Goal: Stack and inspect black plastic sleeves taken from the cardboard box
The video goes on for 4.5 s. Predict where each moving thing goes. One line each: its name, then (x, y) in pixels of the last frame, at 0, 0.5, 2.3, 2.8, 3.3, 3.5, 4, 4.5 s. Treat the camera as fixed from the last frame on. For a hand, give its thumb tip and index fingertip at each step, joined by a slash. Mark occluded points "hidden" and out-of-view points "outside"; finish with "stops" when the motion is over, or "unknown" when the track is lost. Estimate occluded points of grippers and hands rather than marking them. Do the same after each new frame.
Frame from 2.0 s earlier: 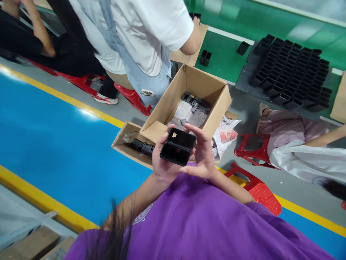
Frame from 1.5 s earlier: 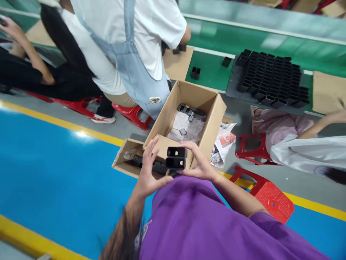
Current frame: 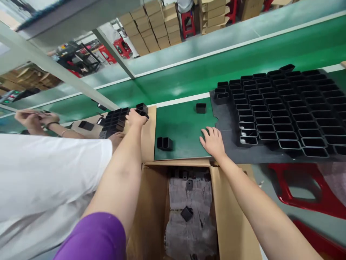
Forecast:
pair of black plastic sleeves: (141, 113) (130, 112) hidden hidden hidden hidden hidden hidden
bunch of three black plastic sleeves: (201, 173) hidden hidden hidden (205, 169) (199, 186) outside hidden
left hand: (148, 119)/(138, 110) (138, 119)/(129, 112) (202, 170)/(199, 164) unknown
right hand: (202, 136)/(202, 130) (202, 137)/(202, 131) (204, 135)/(204, 129) (204, 135)/(204, 129) (203, 136)/(204, 129) (205, 134)/(206, 128) outside unknown

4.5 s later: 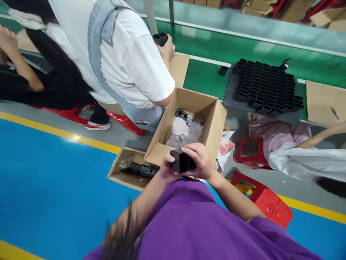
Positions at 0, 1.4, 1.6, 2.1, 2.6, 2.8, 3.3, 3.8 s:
bunch of three black plastic sleeves: (183, 160) (197, 180) (198, 180) (198, 179) (203, 183) (204, 186) stops
left hand: (174, 157)/(183, 157) (171, 157)/(198, 161) (171, 156)/(197, 160) (169, 157)/(198, 162) (173, 159)/(197, 167) (174, 163)/(199, 170) (167, 164)/(199, 171) (178, 168)/(209, 167)
right hand: (177, 172)/(179, 150) (201, 211)/(227, 143) (207, 215)/(229, 144) (206, 211)/(222, 148) (204, 214)/(225, 160) (205, 212)/(226, 160) (204, 215)/(226, 160) (204, 209)/(221, 163)

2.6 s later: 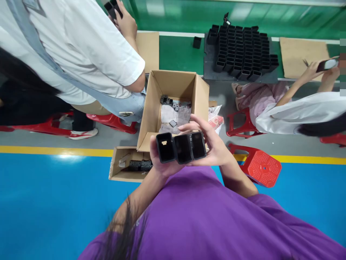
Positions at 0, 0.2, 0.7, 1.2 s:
left hand: (151, 134)/(177, 137) (152, 137)/(179, 139) (146, 140)/(180, 140) (152, 138)/(187, 133)

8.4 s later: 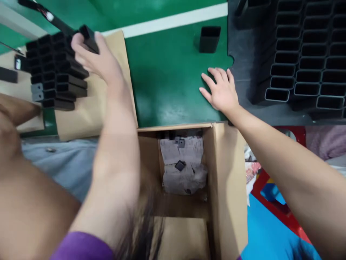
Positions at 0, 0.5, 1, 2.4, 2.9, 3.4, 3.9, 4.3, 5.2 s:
bunch of four black plastic sleeves: (179, 139) (179, 139) (178, 137) (182, 147) outside outside outside outside hidden
left hand: (97, 44)/(88, 43) (182, 150)/(177, 146) (183, 138)/(174, 134) (184, 147)/(176, 141) outside/(154, 248) outside outside unknown
right hand: (202, 88)/(203, 75) (202, 85)/(204, 70) (203, 85)/(204, 71) (203, 86)/(203, 75) (176, 241)/(154, 211) unknown

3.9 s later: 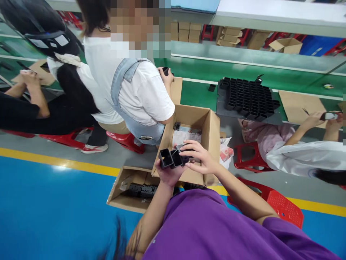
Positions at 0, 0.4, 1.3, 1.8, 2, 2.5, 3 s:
bunch of four black plastic sleeves: (176, 157) (187, 159) (187, 157) (188, 158) (190, 161) (193, 161) (196, 165)
left hand: (160, 156)/(174, 144) (170, 157)/(186, 144) (166, 153)/(183, 142) (177, 157)/(187, 142) (180, 159)/(189, 143) (184, 159)/(194, 146) (190, 163)/(196, 147)
right hand: (186, 164)/(180, 155) (192, 167)/(189, 152) (210, 155)/(205, 150) (201, 155)/(196, 148) (201, 159)/(196, 150) (203, 162)/(197, 148) (197, 168)/(198, 148)

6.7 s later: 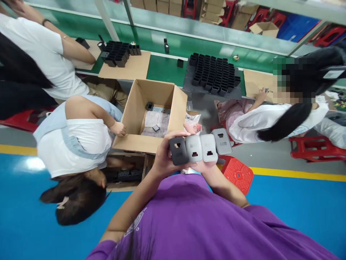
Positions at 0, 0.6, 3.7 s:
bunch of four black plastic sleeves: (201, 147) (219, 136) (201, 149)
left hand: (196, 170)/(185, 137) (210, 156)/(202, 122) (194, 177)/(171, 130)

